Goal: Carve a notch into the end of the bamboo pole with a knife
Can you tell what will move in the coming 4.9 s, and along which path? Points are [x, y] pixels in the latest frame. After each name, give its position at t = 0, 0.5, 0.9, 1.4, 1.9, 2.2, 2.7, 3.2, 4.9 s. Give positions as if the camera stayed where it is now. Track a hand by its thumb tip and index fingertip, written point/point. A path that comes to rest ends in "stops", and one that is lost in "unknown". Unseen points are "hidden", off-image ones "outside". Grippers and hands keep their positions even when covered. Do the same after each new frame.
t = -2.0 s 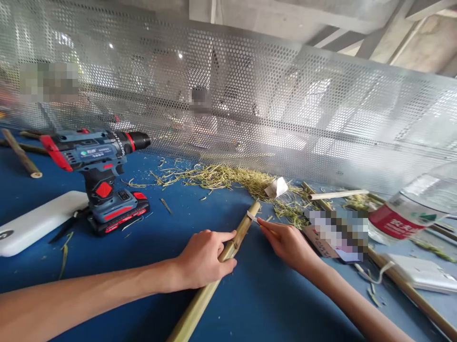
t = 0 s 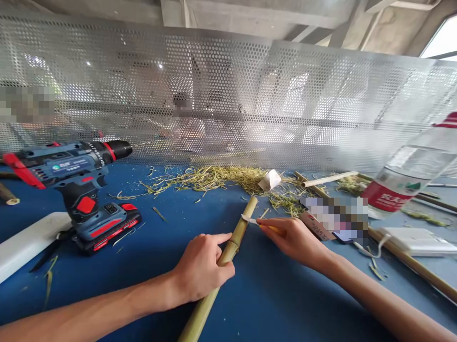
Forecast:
green bamboo pole: [221, 268] [223, 266] [221, 265] [224, 261] [226, 254] [226, 254] [224, 261] [224, 267] hidden
yellow utility knife: [264, 226] [264, 224] [258, 238] [264, 219] [264, 224] [264, 226] [263, 238] [261, 238] [268, 238]
left hand: [230, 266]/[237, 243] [234, 259]/[236, 246] [235, 258]/[236, 256] [233, 255]/[232, 258] [234, 254]/[234, 241] [234, 255]/[234, 242] [236, 258]/[233, 262] [234, 262]/[232, 266] unknown
right hand: [262, 229]/[254, 225] [261, 227]/[252, 223] [256, 242]/[246, 240] [261, 220]/[253, 218] [262, 225]/[253, 222] [263, 229]/[254, 225] [260, 241]/[251, 241] [257, 238]/[250, 234] [264, 240]/[265, 244]

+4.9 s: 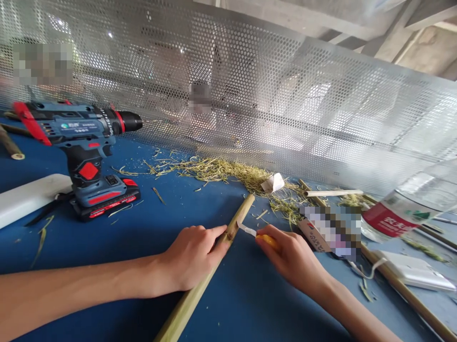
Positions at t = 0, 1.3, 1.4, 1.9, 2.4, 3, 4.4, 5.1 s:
green bamboo pole: hidden [207, 269] [207, 269] [208, 269] [209, 268] [213, 258] [210, 255] [214, 254]
yellow utility knife: [263, 237] [250, 266] [251, 266] [249, 260] [249, 250] [253, 248] [265, 228] [260, 231]
right hand: [258, 238]/[258, 242] [249, 269]/[242, 266] [249, 269]/[242, 263] [248, 266]/[243, 252] [249, 255]/[245, 241] [249, 252]/[255, 255] [261, 230]/[264, 232] [258, 237]/[251, 222]

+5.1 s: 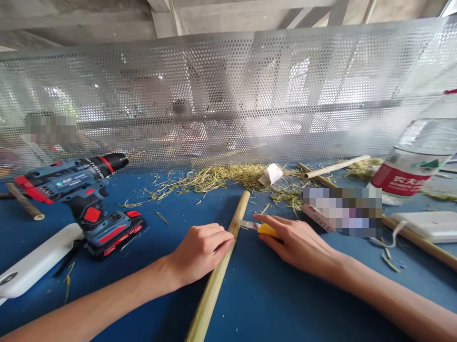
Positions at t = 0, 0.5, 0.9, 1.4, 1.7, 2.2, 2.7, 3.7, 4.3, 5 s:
green bamboo pole: [221, 263] [216, 271] [217, 274] [221, 260] [220, 254] [224, 262] [223, 264] [224, 264] [224, 263] [221, 260]
yellow utility knife: [264, 228] [255, 235] [257, 236] [270, 216] [274, 222] [253, 245] [258, 246] [261, 249] [267, 246] [259, 246]
left hand: [230, 239]/[232, 245] [224, 237]/[223, 244] [220, 228]/[225, 238] [223, 232]/[226, 237] [238, 290]/[239, 279] [250, 339]/[239, 341] [249, 339]/[238, 341] [249, 338]/[233, 340] [246, 333]/[229, 336] outside/[213, 333]
right hand: [262, 234]/[254, 221] [259, 244]/[243, 232] [258, 244]/[244, 233] [271, 224]/[262, 214] [275, 230]/[260, 220] [251, 250]/[269, 263] [258, 251]/[266, 258] [256, 255]/[276, 261] [261, 253]/[280, 261] [253, 251]/[278, 262]

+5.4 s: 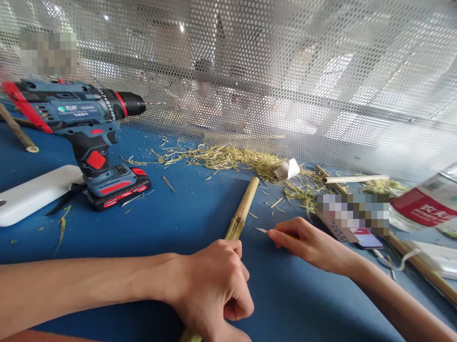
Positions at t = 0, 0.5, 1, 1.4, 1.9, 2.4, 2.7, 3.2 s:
left hand: outside/[218, 313] outside/[220, 314] [253, 333]/[220, 313] [252, 328]/[221, 314] [251, 331]/[222, 313] [251, 320]/[221, 313] stops
right hand: [265, 234]/[283, 253] [266, 231]/[282, 257] [271, 235]/[286, 260] [268, 231]/[281, 256] [264, 237]/[289, 258] [273, 232]/[286, 257] [269, 230]/[282, 245] [265, 243]/[282, 259]

